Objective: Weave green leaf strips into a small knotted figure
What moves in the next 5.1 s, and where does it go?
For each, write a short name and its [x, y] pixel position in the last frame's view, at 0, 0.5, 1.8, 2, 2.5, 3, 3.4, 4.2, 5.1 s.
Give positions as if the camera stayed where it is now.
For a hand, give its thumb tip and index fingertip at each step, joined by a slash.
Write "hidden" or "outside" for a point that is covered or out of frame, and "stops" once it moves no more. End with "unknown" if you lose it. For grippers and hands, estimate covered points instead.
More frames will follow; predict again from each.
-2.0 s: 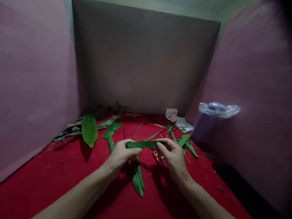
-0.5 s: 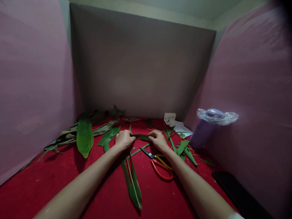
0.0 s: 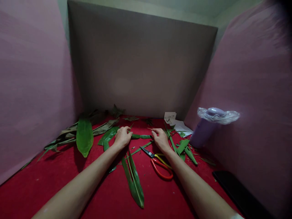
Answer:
glossy green leaf strip: [106, 147] [106, 147] [110, 159] [109, 159] [138, 163] [140, 153] [138, 161] [139, 163] [140, 170]
left hand: [132, 132]/[131, 129] [113, 123]/[112, 120] [105, 150]/[110, 152] [104, 149]/[107, 151] [134, 156]/[133, 159] [145, 159]/[146, 156] [141, 160]/[142, 161] [142, 162]/[140, 165] [142, 164]/[139, 167]
right hand: [151, 130]/[152, 130] [154, 140]/[153, 144] [161, 153]/[160, 157] [161, 153]/[160, 157] [138, 170]/[138, 162] [143, 163]/[145, 170] [146, 165]/[146, 173] [145, 168]/[146, 178] [148, 174]/[138, 176]

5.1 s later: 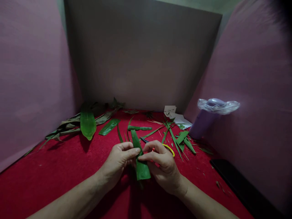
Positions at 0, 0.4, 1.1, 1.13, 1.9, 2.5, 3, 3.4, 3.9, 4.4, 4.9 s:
glossy green leaf strip: [140, 156] [138, 155] [140, 152] [140, 152] [146, 164] [149, 162] [148, 152] [144, 147] [143, 147] [142, 148] [142, 150]
left hand: [142, 150]/[139, 152] [140, 147]/[139, 146] [142, 150]/[142, 149] [142, 150]/[142, 149] [142, 158]/[152, 163] [148, 166]/[156, 168] [147, 163]/[153, 165] [147, 156]/[145, 160] [146, 156]/[138, 149] [146, 156]/[141, 152] [146, 155]/[140, 155]
right hand: [148, 158]/[138, 160] [149, 155]/[141, 152] [145, 154]/[145, 159] [146, 154]/[145, 158] [150, 146]/[148, 158] [150, 143]/[153, 152] [146, 147]/[152, 157] [145, 152]/[146, 161] [145, 154]/[143, 163] [145, 156]/[148, 167] [146, 154]/[144, 157]

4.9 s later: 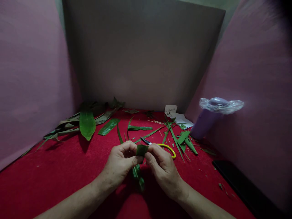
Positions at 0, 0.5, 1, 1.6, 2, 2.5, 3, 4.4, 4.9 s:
glossy green leaf strip: [142, 151] [144, 155] [138, 159] [142, 152] [141, 154] [137, 151] [133, 150] [133, 153] [133, 154]
scissors with red and yellow handles: [157, 146] [157, 146] [157, 146] [157, 146] [157, 146] [157, 148] [156, 148] [152, 158] [152, 158]
left hand: [146, 156]/[140, 156] [135, 141]/[136, 140] [138, 146]/[136, 152] [140, 148]/[142, 148] [141, 151]/[141, 152] [136, 142]/[135, 143] stops
right hand: [146, 155]/[145, 158] [152, 158]/[148, 157] [147, 161]/[143, 161] [147, 158]/[144, 162] [146, 160]/[144, 165] [161, 144]/[160, 147] [158, 151]/[157, 143] [142, 173]/[143, 152] [144, 172]/[143, 157]

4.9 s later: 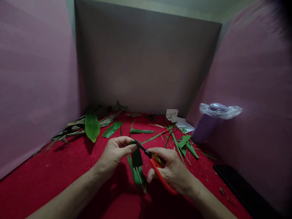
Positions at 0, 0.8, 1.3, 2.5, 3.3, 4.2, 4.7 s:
glossy green leaf strip: [136, 155] [136, 154] [136, 155] [137, 156] [140, 155] [144, 168] [151, 165]
scissors with red and yellow handles: [154, 160] [154, 159] [154, 159] [151, 163] [160, 147] [158, 142] [158, 142]
left hand: [138, 145]/[137, 146] [138, 144]/[138, 145] [137, 145]/[137, 146] [138, 146]/[137, 146] [139, 147]/[138, 147] [143, 148]/[145, 164] [147, 162]/[153, 157]
right hand: [146, 173]/[145, 159] [145, 177]/[147, 159] [142, 178]/[147, 156] [145, 169]/[148, 170] [162, 149]/[159, 147] [150, 160]/[144, 159] [153, 157]/[149, 154]

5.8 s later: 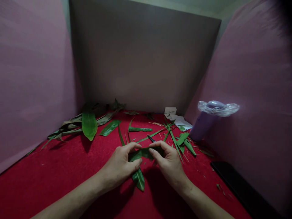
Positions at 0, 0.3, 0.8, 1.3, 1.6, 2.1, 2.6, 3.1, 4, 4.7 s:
glossy green leaf strip: [144, 153] [144, 151] [143, 148] [143, 146] [142, 146] [142, 145] [141, 144] [140, 128] stops
left hand: [141, 159]/[145, 151] [141, 153]/[141, 152] [138, 150]/[138, 153] [137, 143]/[136, 144] [136, 145]/[134, 144] [135, 144]/[133, 142] [133, 144]/[135, 143] [125, 130]/[122, 126] [123, 130]/[121, 128] [118, 131]/[117, 129]
right hand: [150, 149]/[149, 149] [150, 149]/[150, 148] [151, 150]/[149, 152] [153, 145]/[152, 148] [153, 142]/[153, 147] [153, 143]/[153, 146] [152, 146]/[152, 149] [152, 131]/[152, 133] [149, 123]/[149, 124] [132, 168]/[135, 167]

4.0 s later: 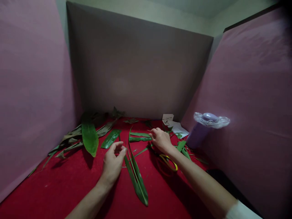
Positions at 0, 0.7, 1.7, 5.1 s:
left hand: [127, 147]/[124, 143] [121, 147]/[120, 144] [99, 153]/[104, 153] unknown
right hand: [150, 135]/[150, 135] [136, 183]/[139, 182] [134, 183]/[137, 178] [241, 194]/[244, 184]

